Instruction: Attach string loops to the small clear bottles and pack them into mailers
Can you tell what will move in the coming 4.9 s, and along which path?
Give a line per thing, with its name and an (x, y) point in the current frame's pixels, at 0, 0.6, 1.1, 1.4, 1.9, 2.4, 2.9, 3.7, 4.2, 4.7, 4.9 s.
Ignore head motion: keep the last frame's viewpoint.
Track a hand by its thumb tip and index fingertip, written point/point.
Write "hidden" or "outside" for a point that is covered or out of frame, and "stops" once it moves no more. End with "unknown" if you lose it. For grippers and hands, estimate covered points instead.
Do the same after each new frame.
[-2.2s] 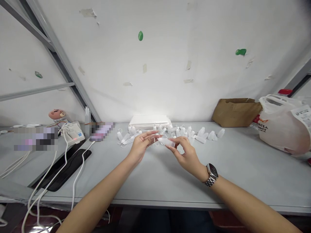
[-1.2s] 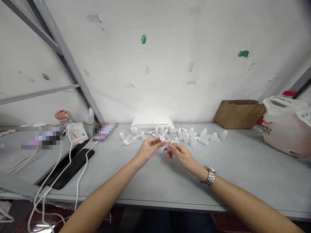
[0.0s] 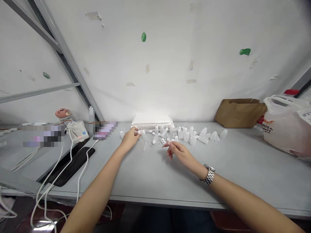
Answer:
small clear bottle with string loop: (203, 139) (203, 139) (203, 139) (203, 139) (203, 139) hidden hidden (182, 162) (185, 152) hidden hidden
left hand: (141, 134)/(139, 131) (155, 135)/(154, 130) (161, 140)/(157, 136) (159, 143)/(156, 140) (158, 143)/(156, 139) (152, 141)/(154, 144) (150, 140)/(153, 139) (151, 143)/(152, 138) (152, 140)/(150, 142) (153, 144)/(149, 144) (153, 144)/(150, 145)
right hand: (169, 142)/(164, 149) (169, 143)/(163, 148) (169, 143)/(163, 149) (169, 143)/(163, 149) (201, 127)/(198, 126) (201, 139)/(203, 140) (201, 139)/(201, 139) (181, 152)/(179, 151) (181, 145)/(177, 142) (185, 135)/(182, 131) (185, 135)/(182, 133)

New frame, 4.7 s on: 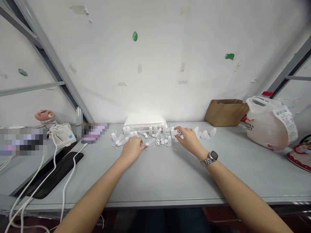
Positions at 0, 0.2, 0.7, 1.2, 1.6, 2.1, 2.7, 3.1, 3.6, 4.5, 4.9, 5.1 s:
small clear bottle with string loop: hidden hidden hidden (196, 145) (195, 146) (188, 144) stops
small clear bottle: hidden hidden hidden hidden hidden hidden hidden (182, 127) (166, 143) (160, 146) stops
thin white string loop: hidden hidden hidden hidden hidden (148, 149) (150, 146) (150, 142) (152, 142) (155, 143) stops
left hand: (146, 145)/(142, 145) (146, 145)/(143, 146) (146, 141)/(143, 144) (147, 143)/(146, 141) (147, 144)/(147, 145) (146, 142)/(144, 143) (146, 151)/(146, 148) (145, 143)/(147, 141) (154, 141)/(151, 138) (156, 144)/(156, 141) (156, 146)/(158, 141) (157, 144)/(159, 140)
right hand: (178, 134)/(175, 131) (177, 135)/(175, 133) (173, 134)/(174, 131) (202, 125)/(202, 122) (192, 143)/(198, 145) (194, 128)/(199, 126) (192, 128)/(195, 130) (181, 126)/(181, 129) (163, 143)/(166, 143) (159, 150)/(160, 152) stops

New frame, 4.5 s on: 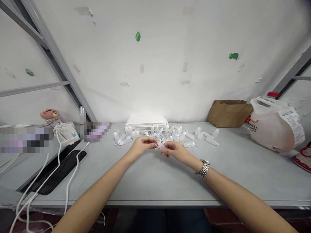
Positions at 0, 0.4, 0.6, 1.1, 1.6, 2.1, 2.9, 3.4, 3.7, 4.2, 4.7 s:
thin white string loop: (157, 143) (157, 142) (159, 142) (158, 142) (159, 141) (160, 142) (159, 139) stops
right hand: (160, 150)/(161, 152) (161, 149)/(162, 151) (161, 149)/(162, 152) (160, 149)/(162, 152) (163, 146)/(163, 142) (163, 149)/(162, 151) (160, 149)/(160, 146) (163, 146)/(165, 154) stops

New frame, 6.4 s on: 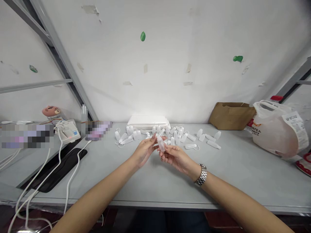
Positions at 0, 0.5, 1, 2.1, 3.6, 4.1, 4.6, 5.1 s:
small clear bottle: (161, 144) (170, 132) (175, 129) (169, 135) (162, 146) (162, 144) (163, 143) (165, 144)
thin white string loop: (158, 134) (179, 125) (182, 123) (168, 130) (159, 138) (159, 137) (159, 138) (160, 139)
left hand: (156, 135)/(165, 143) (147, 136)/(147, 137) (160, 145)/(161, 140) (152, 142)/(155, 142) (158, 139)/(159, 137) (157, 138)/(158, 135) (157, 139)/(158, 137) (159, 140)/(159, 139)
right hand: (165, 147)/(161, 152) (175, 136)/(171, 139) (178, 132)/(175, 135) (172, 139)/(170, 143) (162, 148)/(163, 150) (166, 145)/(163, 150) (165, 147)/(163, 148) (168, 140)/(166, 152)

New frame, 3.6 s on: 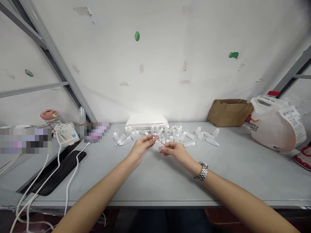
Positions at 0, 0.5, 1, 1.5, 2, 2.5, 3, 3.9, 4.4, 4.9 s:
right hand: (160, 148)/(161, 149) (164, 144)/(161, 150) (162, 146)/(161, 148) (166, 139)/(164, 151) (161, 147)/(161, 146) (166, 139)/(161, 152) (166, 140)/(163, 155) (160, 147)/(162, 147) (163, 143)/(162, 153) (165, 143)/(163, 152)

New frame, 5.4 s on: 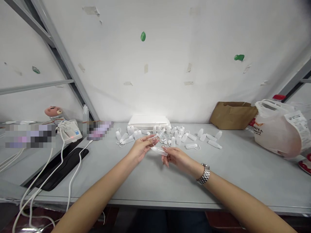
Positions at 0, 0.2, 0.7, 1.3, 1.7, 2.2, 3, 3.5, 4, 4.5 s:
small clear bottle: (159, 150) (160, 148) (165, 143) (164, 144) (163, 146) (162, 146) (165, 141) (163, 143) (175, 135) (202, 133)
thin white string loop: (155, 141) (155, 138) (159, 136) (162, 137) (164, 138) (163, 140) (157, 137) (156, 139) (170, 131) hidden
left hand: (156, 139)/(156, 136) (152, 135)/(154, 133) (154, 134)/(159, 130) (155, 135)/(161, 133) (155, 135)/(161, 133) (157, 137)/(163, 137) (153, 132)/(155, 139) (157, 136)/(156, 142) (153, 135)/(154, 137) (150, 140)/(152, 136)
right hand: (164, 147)/(163, 160) (165, 145)/(164, 157) (170, 140)/(169, 152) (168, 141)/(169, 153) (168, 142)/(171, 154) (168, 143)/(169, 153) (168, 145)/(171, 149) (166, 146)/(170, 152) (174, 137)/(173, 137) (199, 131)/(201, 131)

